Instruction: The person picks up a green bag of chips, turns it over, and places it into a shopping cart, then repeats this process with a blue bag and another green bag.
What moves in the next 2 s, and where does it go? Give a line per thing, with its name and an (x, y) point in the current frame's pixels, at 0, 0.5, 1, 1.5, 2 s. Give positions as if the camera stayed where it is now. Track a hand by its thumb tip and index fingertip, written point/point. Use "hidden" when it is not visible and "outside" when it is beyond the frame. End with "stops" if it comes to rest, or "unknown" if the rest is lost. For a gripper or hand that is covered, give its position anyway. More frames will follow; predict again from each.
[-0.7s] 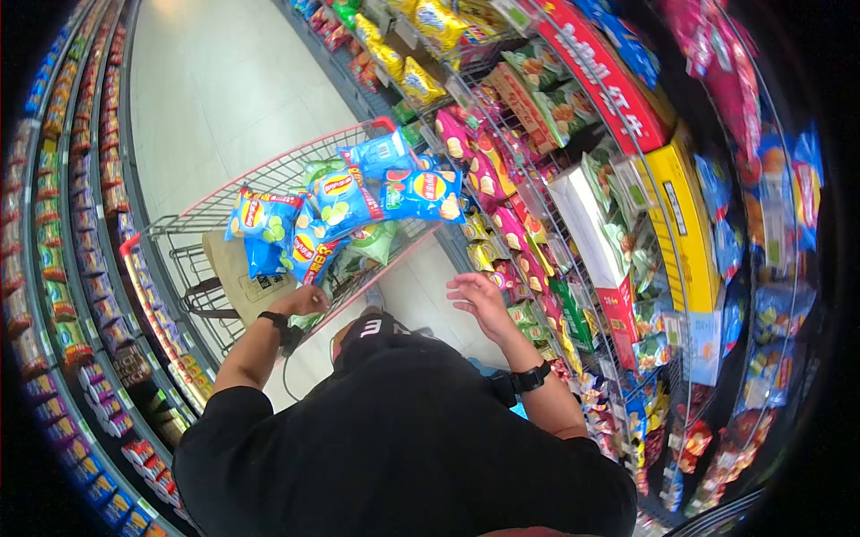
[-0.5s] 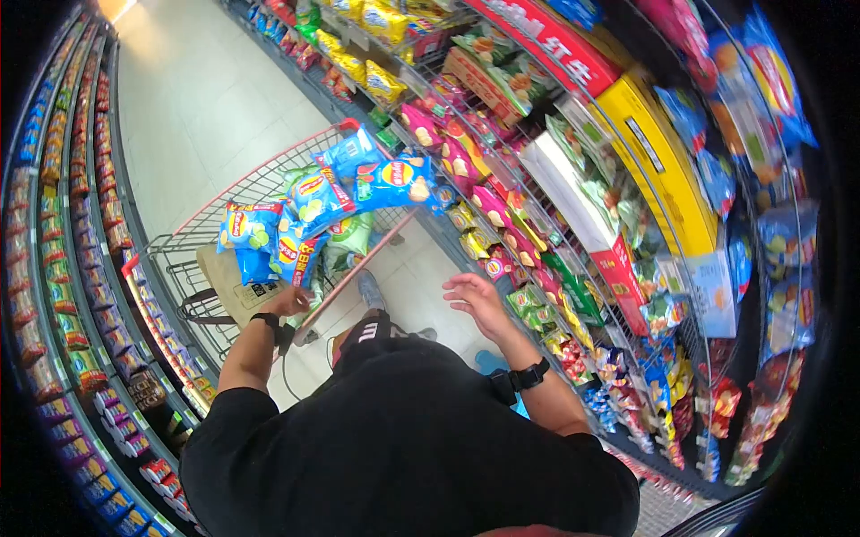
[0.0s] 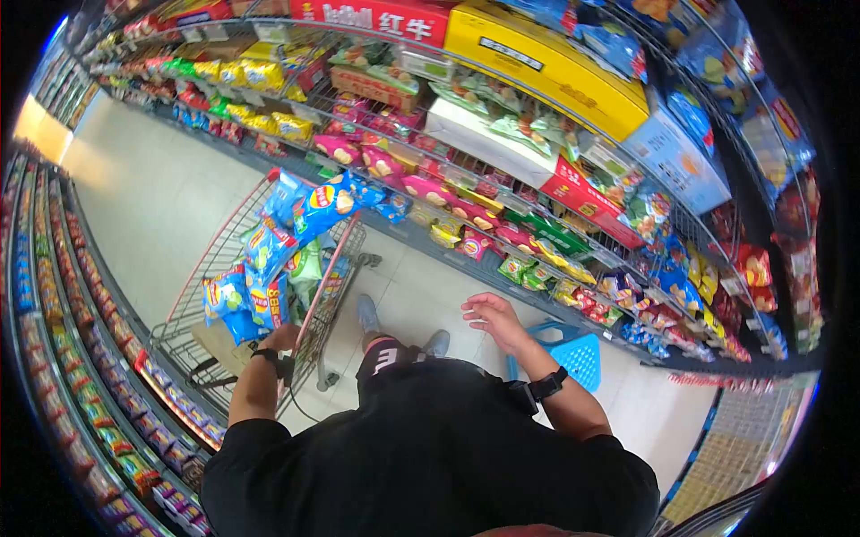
light green bag of chips: hidden hidden (270, 338) (466, 357) (521, 355)
left hand: (300, 342)/(300, 342) (299, 340)/(297, 337) (259, 320)/(264, 315) (483, 338)/(498, 335) (549, 351)/(557, 332)
right hand: (475, 309)/(469, 304) (480, 302)/(475, 297) (449, 302)/(442, 284) (487, 362)/(478, 316) (518, 368)/(519, 345)

